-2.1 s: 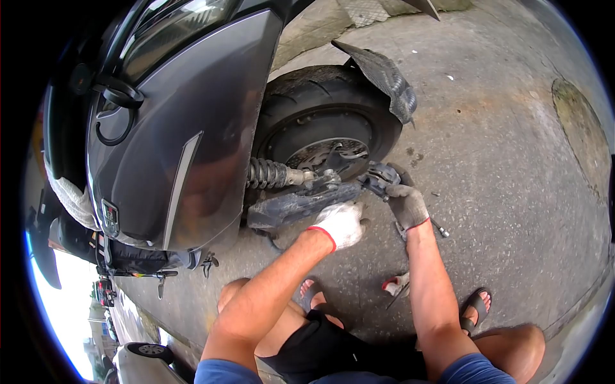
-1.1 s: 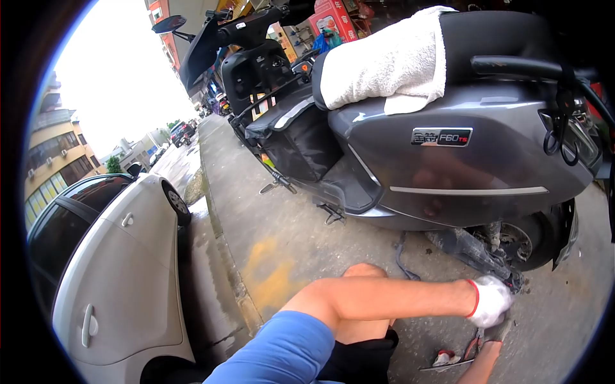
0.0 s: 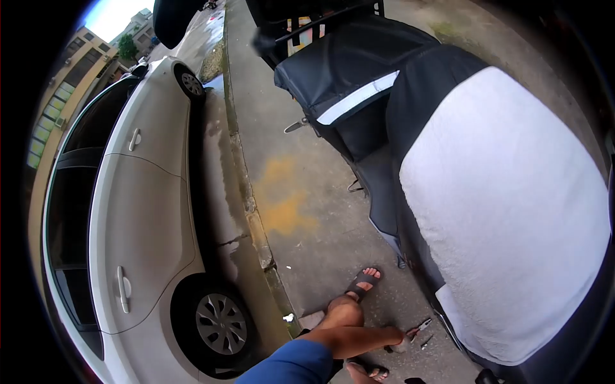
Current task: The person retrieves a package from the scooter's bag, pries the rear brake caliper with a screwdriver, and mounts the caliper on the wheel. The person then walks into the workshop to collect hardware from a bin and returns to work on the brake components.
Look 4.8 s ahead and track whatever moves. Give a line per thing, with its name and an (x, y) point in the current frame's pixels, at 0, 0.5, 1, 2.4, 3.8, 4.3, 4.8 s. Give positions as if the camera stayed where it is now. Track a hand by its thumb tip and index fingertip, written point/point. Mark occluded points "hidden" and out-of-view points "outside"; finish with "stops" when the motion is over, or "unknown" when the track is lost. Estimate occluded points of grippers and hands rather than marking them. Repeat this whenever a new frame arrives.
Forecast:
black fabric bag with reflective strip: (351, 77) (351, 77) (358, 50) (355, 59) (361, 59) (361, 59) hidden
colorful brake pad package: hidden hidden hidden hidden (326, 298) outside hidden

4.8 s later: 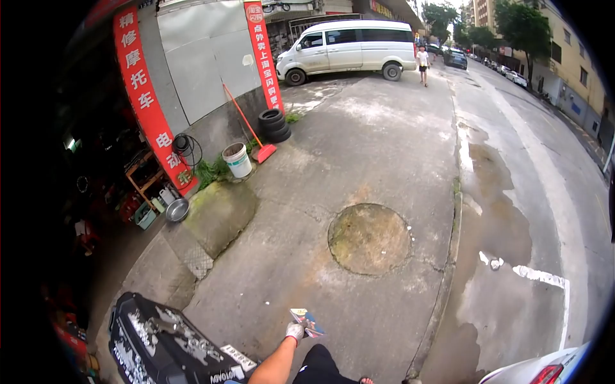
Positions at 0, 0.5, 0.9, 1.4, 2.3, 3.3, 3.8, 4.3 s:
colorful brake pad package: (307, 323) (256, 276) (229, 272) (186, 254) (139, 229) (111, 224) (112, 215) (113, 210)
yellow-handled screwdriver: hidden hidden hidden hidden (127, 165) (127, 165) (115, 176) (103, 189)
left hand: (306, 321)/(307, 319) (257, 273)/(259, 275) (229, 270)/(230, 275) (202, 258)/(205, 263) (138, 228)/(139, 232) (113, 220)/(114, 223) (113, 213)/(114, 215) (112, 208)/(115, 211)
right hand: (401, 376)/(399, 378) (352, 293)/(351, 296) (306, 232)/(307, 235) (217, 175)/(217, 176) (168, 197)/(170, 197) (122, 167)/(123, 166) (126, 167)/(127, 166) (104, 188)/(103, 190)

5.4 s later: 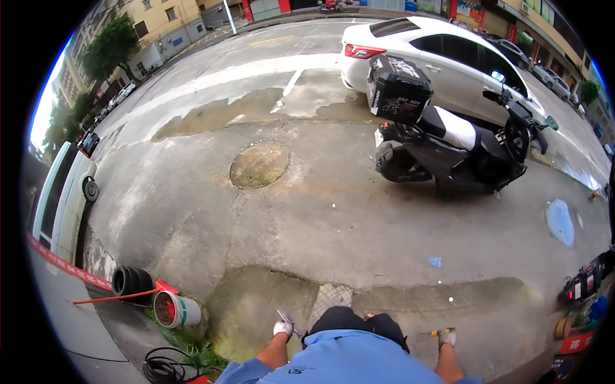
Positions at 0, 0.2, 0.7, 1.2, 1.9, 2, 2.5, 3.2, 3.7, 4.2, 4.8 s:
colorful brake pad package: (289, 324) (288, 297) (265, 209) (276, 144) (322, 90) (340, 80) (380, 84) (429, 114) (392, 112) (370, 135) (377, 146)
yellow-handled screwdriver: (434, 333) (417, 289) (360, 187) (349, 130) (354, 131) (351, 121) (377, 113) (363, 104) (369, 104) (353, 127) (369, 133)
left hand: (290, 320)/(288, 322) (285, 292)/(286, 298) (266, 207)/(265, 210) (276, 142)/(274, 143) (322, 88)/(321, 89) (341, 78)/(341, 79) (380, 81)/(381, 82) (428, 108)/(429, 110) (391, 104)/(393, 109) (370, 129)/(370, 133) (373, 157)/(372, 158)
right hand: (436, 332)/(444, 329) (422, 289)/(427, 288) (367, 185)/(368, 191) (353, 129)/(354, 134) (350, 131)/(349, 132) (347, 120)/(347, 121) (372, 111)/(371, 112) (365, 103)/(364, 102) (371, 102)/(371, 102) (357, 122)/(355, 125) (367, 128)/(366, 130)

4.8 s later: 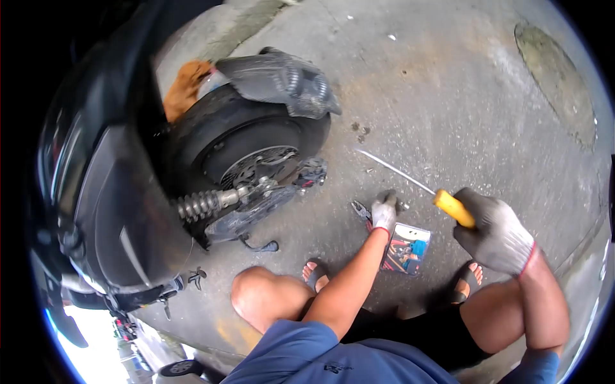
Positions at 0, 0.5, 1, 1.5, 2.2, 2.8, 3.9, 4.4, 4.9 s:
black brake caliper: (310, 174) (310, 174) (311, 158) (310, 153) (300, 168) (307, 163) (316, 162) stops
yellow-handled screwdriver: (432, 193) (439, 239) (452, 270) (451, 248) (324, 220) (299, 215) (289, 216) (262, 216) (263, 214)
left hand: (392, 195)/(394, 195) (308, 199)/(308, 194) (297, 180)/(306, 170) (284, 165)/(291, 150) (280, 180)/(279, 164) (285, 182)/(285, 166) (287, 171)/(287, 156) stops
right hand: (467, 227)/(462, 206) (463, 275)/(466, 252) (474, 304)/(479, 279) (468, 284)/(475, 262) (346, 262)/(345, 223) (312, 249)/(318, 217) (305, 243)/(304, 214) (281, 241)/(266, 216) (285, 239)/(263, 215)

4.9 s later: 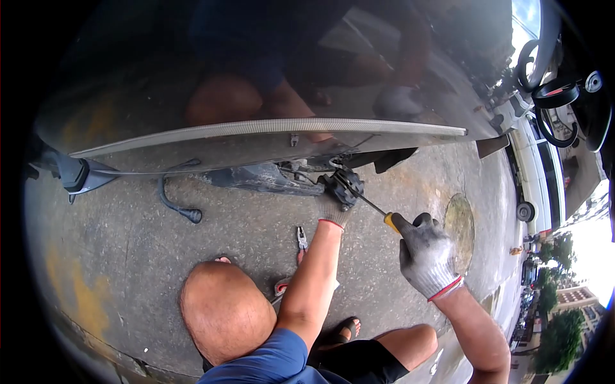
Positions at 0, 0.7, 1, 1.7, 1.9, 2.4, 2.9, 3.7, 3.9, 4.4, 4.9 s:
yellow-handled screwdriver: (381, 213) (378, 200) (370, 196) (379, 196) (381, 196) (384, 197) (385, 198) (387, 199) (383, 192) (366, 185) (367, 200)
left hand: (322, 175)/(343, 171) (330, 180)/(331, 178) (313, 173)/(332, 179) (321, 172)/(332, 179) (319, 173)/(331, 179) (319, 174)/(330, 181) (319, 174)/(329, 181) (322, 178)/(328, 183) (319, 172)/(326, 181) (320, 174)/(326, 182) (306, 173)/(335, 170)
right hand: (412, 244)/(401, 218) (414, 219)/(400, 199) (404, 209)/(393, 196) (407, 203)/(404, 196) (409, 203)/(406, 195) (412, 201)/(408, 194) (414, 203)/(409, 196) (414, 207)/(410, 198) (414, 203)/(410, 195) (389, 186)/(387, 179) (391, 208)/(389, 203)

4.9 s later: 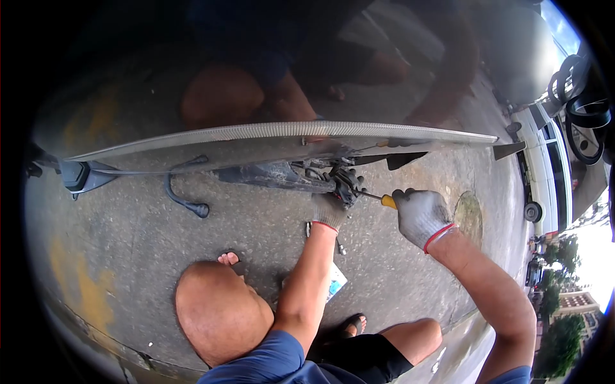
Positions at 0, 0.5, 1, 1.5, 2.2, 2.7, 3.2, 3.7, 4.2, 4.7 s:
black brake caliper: (345, 185) (332, 190) (338, 190) (340, 188) (336, 191) stops
yellow-handled screwdriver: (381, 199) (379, 193) (371, 177) (377, 179) (377, 174) (377, 177) (381, 180) (384, 183) stops
left hand: (317, 169)/(347, 167) (315, 168)/(332, 170) (330, 166)/(337, 174) (321, 169)/(331, 174) (327, 168)/(330, 179) (320, 170)/(327, 182) (326, 170)/(327, 179) (326, 170)/(327, 181) (334, 172)/(327, 181) (328, 171)/(328, 182)
right hand: (405, 208)/(402, 203) (402, 210)/(402, 199) (393, 182)/(392, 175) (401, 184)/(400, 180) (400, 171)/(396, 164) (401, 175)/(400, 171) (404, 184)/(402, 176) (406, 189)/(404, 181) (407, 190)/(405, 183) (406, 194)/(405, 186)

